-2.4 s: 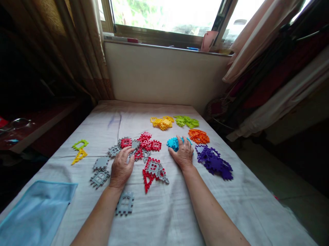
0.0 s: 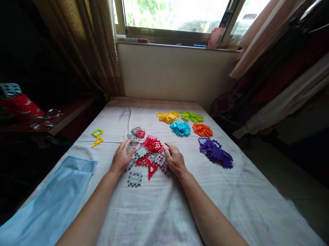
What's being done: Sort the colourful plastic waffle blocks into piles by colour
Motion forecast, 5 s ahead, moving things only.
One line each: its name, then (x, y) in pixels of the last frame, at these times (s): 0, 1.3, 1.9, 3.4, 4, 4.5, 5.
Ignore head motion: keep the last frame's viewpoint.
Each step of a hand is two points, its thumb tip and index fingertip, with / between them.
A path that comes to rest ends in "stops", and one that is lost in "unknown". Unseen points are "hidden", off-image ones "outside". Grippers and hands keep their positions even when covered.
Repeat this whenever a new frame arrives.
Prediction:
grey triangular waffle block: (165, 166) (172, 166) (179, 150) hidden hidden hidden hidden
grey window waffle block: (157, 157) (156, 160) (156, 160) (181, 149) (181, 150) hidden hidden
small grey waffle block: hidden hidden hidden (152, 157) (151, 156) (165, 150) (181, 149)
left hand: (135, 149)/(132, 141) (123, 152)/(122, 147) (124, 152)/(124, 147) (126, 154)/(127, 148) (127, 154)/(127, 149) (128, 155)/(130, 150) (135, 159)/(135, 151)
right hand: (164, 150)/(162, 145) (173, 169)/(168, 162) (175, 153)/(174, 149) (179, 151)/(180, 147) (151, 158)/(152, 159) (169, 153)/(169, 154) (186, 151)/(185, 152)

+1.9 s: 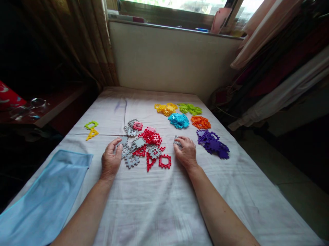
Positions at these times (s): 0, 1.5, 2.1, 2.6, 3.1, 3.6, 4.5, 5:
grey window waffle block: (154, 152) (179, 141) (180, 142) hidden hidden hidden hidden hidden
small grey waffle block: hidden (150, 149) (149, 148) (164, 142) (180, 141) (180, 142) hidden hidden
solid grey square waffle block: (139, 142) (139, 142) (139, 142) (139, 142) (139, 142) (139, 144) (183, 137) (182, 139)
left hand: (121, 145)/(120, 140) (124, 146)/(124, 141) (124, 147)/(125, 141) (126, 147)/(127, 142) (133, 151)/(133, 144) stops
right hand: (174, 145)/(172, 141) (177, 143)/(179, 139) (149, 150)/(151, 151) (168, 145)/(168, 146) (185, 143)/(183, 144) (145, 148)/(139, 141) (182, 139)/(184, 134) (166, 138)/(165, 134)

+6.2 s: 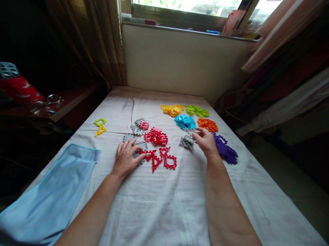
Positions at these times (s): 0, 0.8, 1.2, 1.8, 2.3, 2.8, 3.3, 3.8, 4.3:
solid grey square waffle block: (142, 147) (142, 147) (144, 150) (188, 138) (183, 137) (182, 137) hidden hidden hidden
grey window waffle block: hidden (129, 149) (129, 149) (127, 149) (125, 148) (132, 149) (182, 139) (181, 138) hidden
grey arch waffle block: (139, 160) (139, 160) (139, 160) (139, 160) (139, 160) (139, 160) (137, 160) (138, 157) (160, 142)
red triangular waffle block: (147, 155) (119, 138) stops
left hand: (143, 154)/(141, 151) (115, 140)/(114, 142) (120, 143)/(119, 142) (132, 153)/(128, 146) (127, 152)/(127, 146) (131, 146)/(132, 147) (142, 164)/(139, 150) (140, 161)/(139, 150) (146, 159)/(144, 144)
right hand: (190, 133)/(191, 129) (154, 145)/(152, 142) (145, 154)/(145, 147) (188, 139)/(191, 135) (181, 136)/(181, 132) (149, 149)/(147, 142) (182, 136)/(180, 135) (179, 136)/(178, 135) (162, 142)/(160, 138)

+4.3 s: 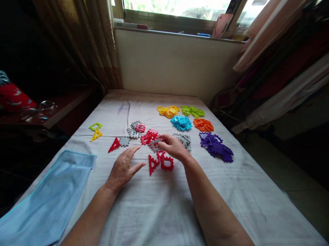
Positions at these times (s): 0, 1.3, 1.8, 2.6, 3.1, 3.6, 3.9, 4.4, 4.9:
grey arch waffle block: (156, 145) (183, 138) hidden hidden hidden hidden hidden hidden hidden
solid grey square waffle block: (124, 141) (124, 141) (174, 136) (174, 136) (174, 136) hidden hidden hidden hidden
red window waffle block: (140, 128) (140, 128) (140, 128) (140, 128) (140, 128) (140, 128) (138, 132) (135, 141) (136, 141)
grey waffle block: hidden hidden hidden (134, 130) (132, 133) (167, 133) stops
pile of red waffle blocks: (150, 137) (150, 137) (150, 137) (157, 141) (162, 139) stops
left hand: (143, 162)/(140, 147) (126, 144)/(123, 136) (172, 139)/(168, 127) (152, 142)/(150, 141) (134, 135)/(131, 130) (167, 137)/(166, 130) (156, 131)/(153, 126) (144, 135)/(141, 136) (145, 131)/(144, 125)
right hand: (158, 144)/(156, 140) (190, 126)/(187, 127) (194, 125)/(188, 127) stops

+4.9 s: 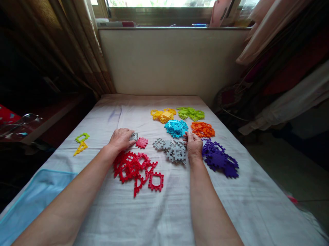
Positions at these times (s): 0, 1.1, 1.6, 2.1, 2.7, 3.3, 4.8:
grey window waffle block: (134, 137) (161, 142) (161, 142) hidden hidden hidden hidden
grey triangular waffle block: hidden (109, 155) (107, 147) (156, 141) (159, 142) hidden hidden
solid grey square waffle block: (125, 135) (125, 135) (125, 135) (125, 135) (126, 134) (159, 137) hidden
pile of grey waffle blocks: (173, 150) (173, 150) (173, 150) (173, 150) (173, 150) (173, 150) (148, 135)
pile of red waffle blocks: (132, 165) (132, 165) (132, 165) (132, 165) (132, 165) (132, 165) (128, 176)
left hand: (135, 141)/(134, 134) (112, 149)/(113, 147) (108, 141)/(105, 139) (155, 133)/(151, 134) (129, 136)/(128, 132) (162, 140)/(160, 131) (138, 159)/(140, 153)
right hand: (188, 131)/(184, 133) (186, 131)/(183, 134) (186, 131)/(183, 133) (186, 131)/(183, 133) (186, 131)/(182, 133) (186, 131)/(182, 133) (155, 126)/(153, 128)

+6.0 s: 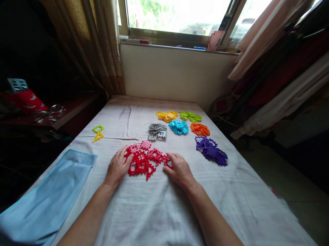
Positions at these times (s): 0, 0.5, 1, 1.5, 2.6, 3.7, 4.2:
red square frame waffle block: (169, 163) (177, 147) (178, 150) stops
red waffle block: hidden (156, 154) (158, 154) (179, 146) (179, 147) hidden hidden
red triangular waffle block: hidden (162, 158) (162, 158) (162, 158) (162, 158) (178, 147) (180, 148)
left hand: (131, 155)/(129, 147) (128, 155)/(127, 148) (127, 156)/(127, 148) (127, 156)/(127, 148) (128, 157)/(128, 149) (134, 159)/(135, 150) (130, 157)/(132, 150)
right hand: (165, 167)/(164, 155) (173, 148)/(174, 142) (155, 158)/(157, 149) (179, 149)/(182, 144) (162, 163)/(160, 157) (182, 146)/(181, 148) (157, 157)/(159, 151)

